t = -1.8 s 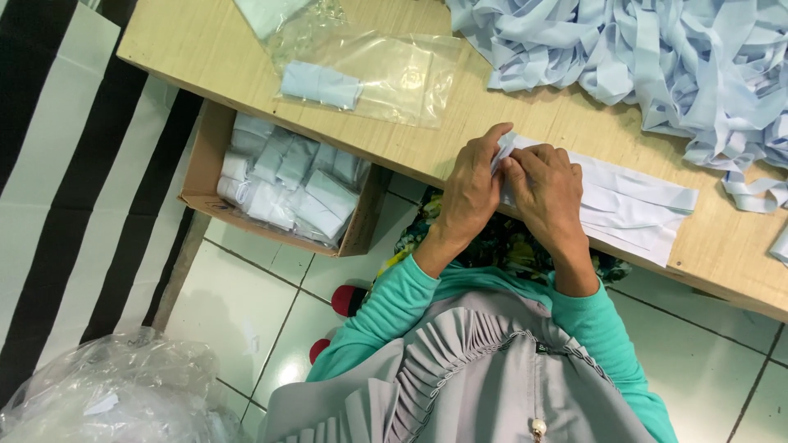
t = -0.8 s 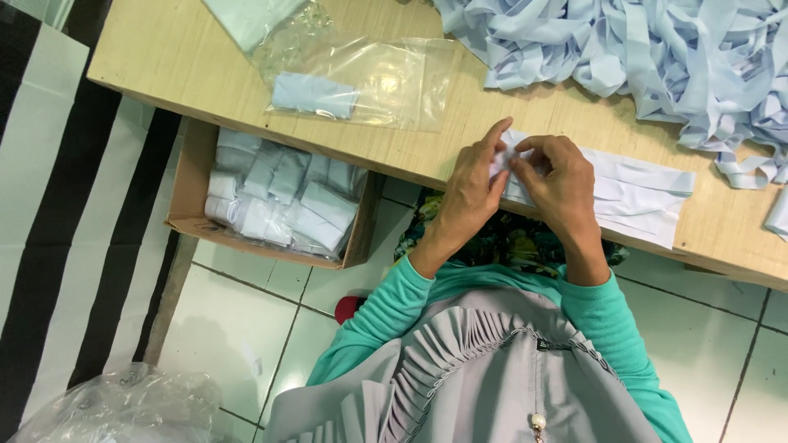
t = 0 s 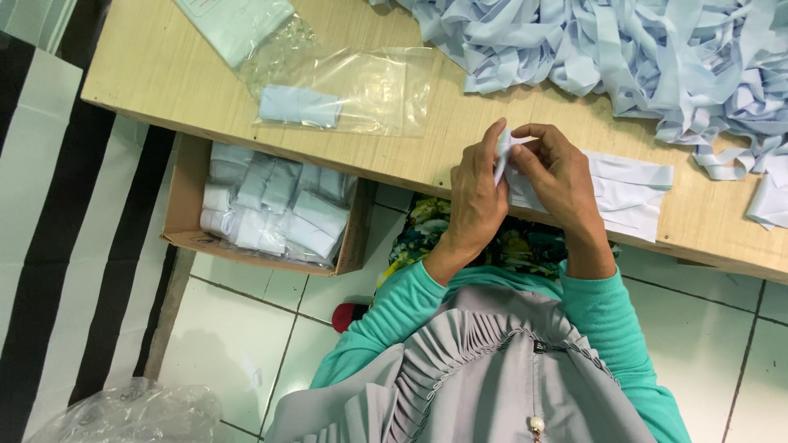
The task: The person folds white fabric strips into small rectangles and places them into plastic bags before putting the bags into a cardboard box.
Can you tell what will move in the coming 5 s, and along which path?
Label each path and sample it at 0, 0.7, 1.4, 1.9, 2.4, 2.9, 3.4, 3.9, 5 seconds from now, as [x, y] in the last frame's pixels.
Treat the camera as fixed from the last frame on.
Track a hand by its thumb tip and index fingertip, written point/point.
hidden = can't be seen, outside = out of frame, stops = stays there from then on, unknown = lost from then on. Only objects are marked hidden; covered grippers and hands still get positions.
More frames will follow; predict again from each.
white folded fabric strip: [597, 188] [600, 187] [600, 189] [613, 191] [580, 185] [577, 183] [600, 183] [594, 177] [608, 181]
left hand: [501, 169]/[498, 120] [512, 190]/[508, 137] [523, 173]/[506, 115] [527, 172]/[540, 125] [549, 188]/[538, 142] [544, 184]/[549, 144] [555, 177]/[546, 123] [585, 190]/[578, 135] [575, 193]/[595, 143]
right hand: [518, 147]/[514, 132] [529, 150]/[539, 111] [531, 157]/[531, 112] [530, 145]/[548, 102] [567, 158]/[573, 102] [567, 161]/[569, 115] [565, 177]/[567, 134] [577, 165]/[596, 124] [631, 182]/[639, 142]

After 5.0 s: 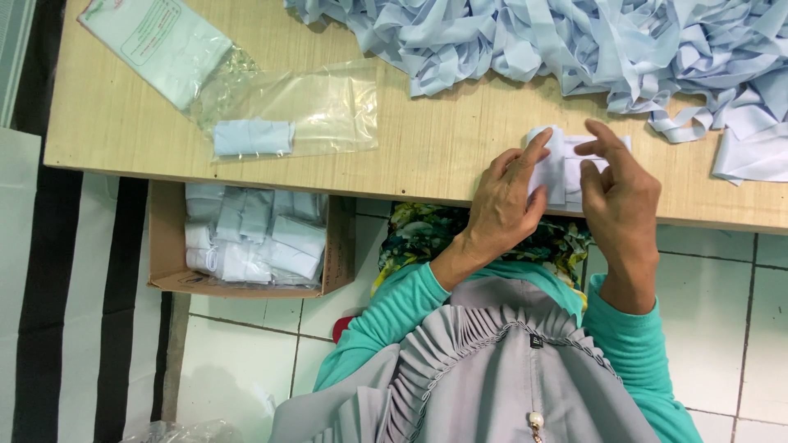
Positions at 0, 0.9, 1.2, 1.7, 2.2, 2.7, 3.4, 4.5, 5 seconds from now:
white folded fabric strip: [566, 170] [591, 169] [580, 162] [549, 178] [552, 175] [547, 172] [545, 157] [526, 157] [396, 88]
left hand: [538, 185]/[543, 135] [554, 167]/[593, 161] [540, 165]/[582, 159] [515, 199]/[533, 181] [532, 181]/[544, 148] [534, 153]/[544, 137] [533, 138]/[536, 122] [508, 156]/[503, 145] [368, 98]/[339, 86]
right hand: [589, 167]/[589, 126] [516, 194]/[544, 187] [529, 187]/[543, 176] [530, 207]/[536, 193] [566, 188]/[577, 170] [565, 174]/[578, 160] [524, 190]/[529, 163] [529, 169]/[526, 144] [390, 86]/[388, 66]

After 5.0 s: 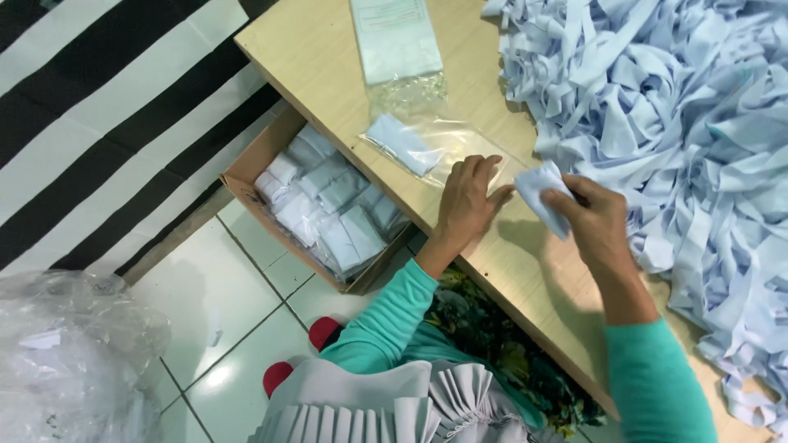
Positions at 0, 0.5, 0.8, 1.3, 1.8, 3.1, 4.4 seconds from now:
white folded fabric strip: [543, 197] [533, 183] [516, 192] [513, 189] [518, 183] [468, 151] [436, 182]
clear plastic bag with folded fabric: [443, 154] [436, 154] [441, 155] [440, 154] [439, 157] [440, 155] [445, 199]
left hand: [514, 185]/[498, 159] [495, 168]/[490, 165] [495, 167]/[493, 165] [502, 170]/[503, 163] [519, 218]/[493, 157] [496, 205]/[506, 163] [395, 181]/[382, 154]
right hand: [542, 193]/[550, 177] [530, 183]/[546, 149] [514, 191]/[526, 173] [509, 189]/[523, 178] [517, 179]/[531, 170] [512, 185]/[538, 129] [482, 205]/[517, 136]

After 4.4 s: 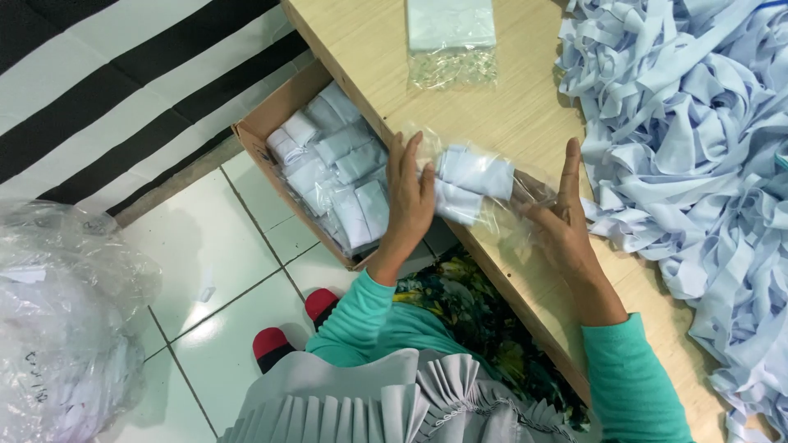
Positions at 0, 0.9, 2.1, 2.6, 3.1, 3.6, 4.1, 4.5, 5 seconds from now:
white folded fabric strip: [475, 172] [480, 197] [518, 265] [528, 237] [572, 202] [563, 206] [557, 197] [544, 207] [466, 228]
clear plastic bag with folded fabric: [478, 191] [494, 211] [551, 219] [548, 177] [576, 154] [546, 188] [538, 185] [520, 202] [445, 225]
left hand: [429, 164]/[420, 133] [467, 219]/[454, 165] [519, 216]/[534, 213] [515, 182]/[534, 171] [525, 167]/[530, 118] [511, 197]/[512, 183] [509, 151]/[506, 151] [506, 226]/[501, 174] [428, 242]/[421, 207]
right hand: [522, 206]/[576, 136] [535, 215]/[572, 144] [676, 177]/[724, 132] [556, 198]/[549, 187] [608, 165]/[611, 142] [583, 180]/[587, 152] [557, 209]/[578, 154] [553, 183]/[569, 155] [452, 249]/[455, 216]

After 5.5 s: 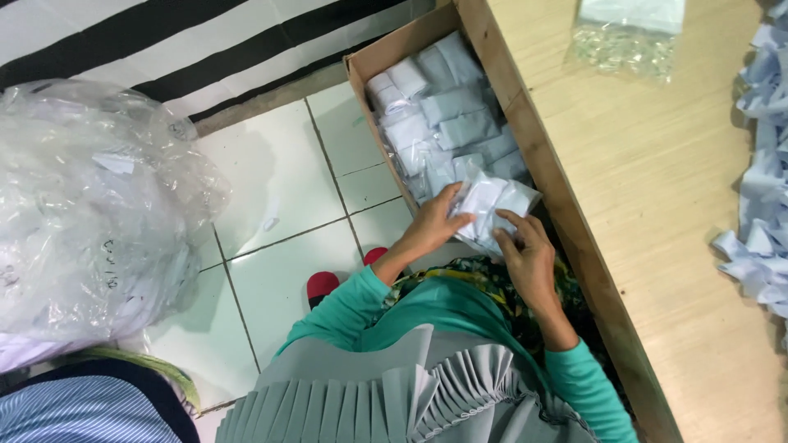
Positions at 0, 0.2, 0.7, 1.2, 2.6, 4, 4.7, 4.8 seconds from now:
white folded fabric strip: [510, 215] [479, 192] [443, 186] [454, 179] hidden hidden hidden hidden
clear plastic bag with folded fabric: [494, 210] [464, 186] [436, 181] [446, 172] hidden hidden hidden hidden
left hand: [474, 216]/[465, 185] [450, 190]/[443, 160] [453, 131]/[441, 97] [465, 97]/[460, 72] outside outside outside outside
right hand: [496, 230]/[498, 210] [481, 215]/[483, 193] [448, 178]/[442, 153] [453, 166]/[456, 143] outside outside outside outside

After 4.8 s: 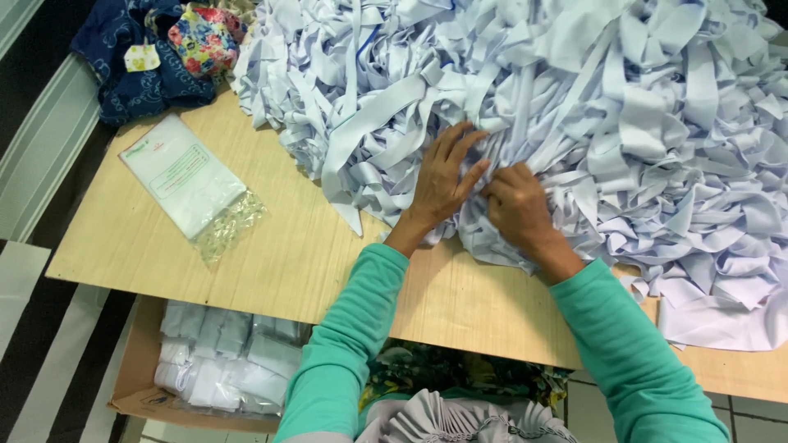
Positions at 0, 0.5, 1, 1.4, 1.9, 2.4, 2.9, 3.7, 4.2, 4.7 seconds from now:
long white fabric strip: hidden hidden hidden hidden hidden [550, 131] [543, 148] [499, 205] [474, 236] [434, 258]
left hand: [487, 161]/[485, 130] [482, 172]/[479, 158] [463, 199]/[467, 190] [471, 198]/[465, 190] [474, 169]/[469, 153] [510, 181]/[499, 132] [506, 177]/[503, 161] [419, 280]/[414, 285] [357, 400]/[346, 401] [309, 340]/[308, 344]
right hand: [493, 188]/[488, 194] [477, 210]/[472, 207] [521, 112]/[540, 92] [532, 102]/[531, 95] [490, 214]/[488, 207] [506, 210]/[505, 203] [487, 207]/[492, 209] [521, 202]/[512, 190] [495, 205]/[492, 211] [523, 210]/[517, 209]

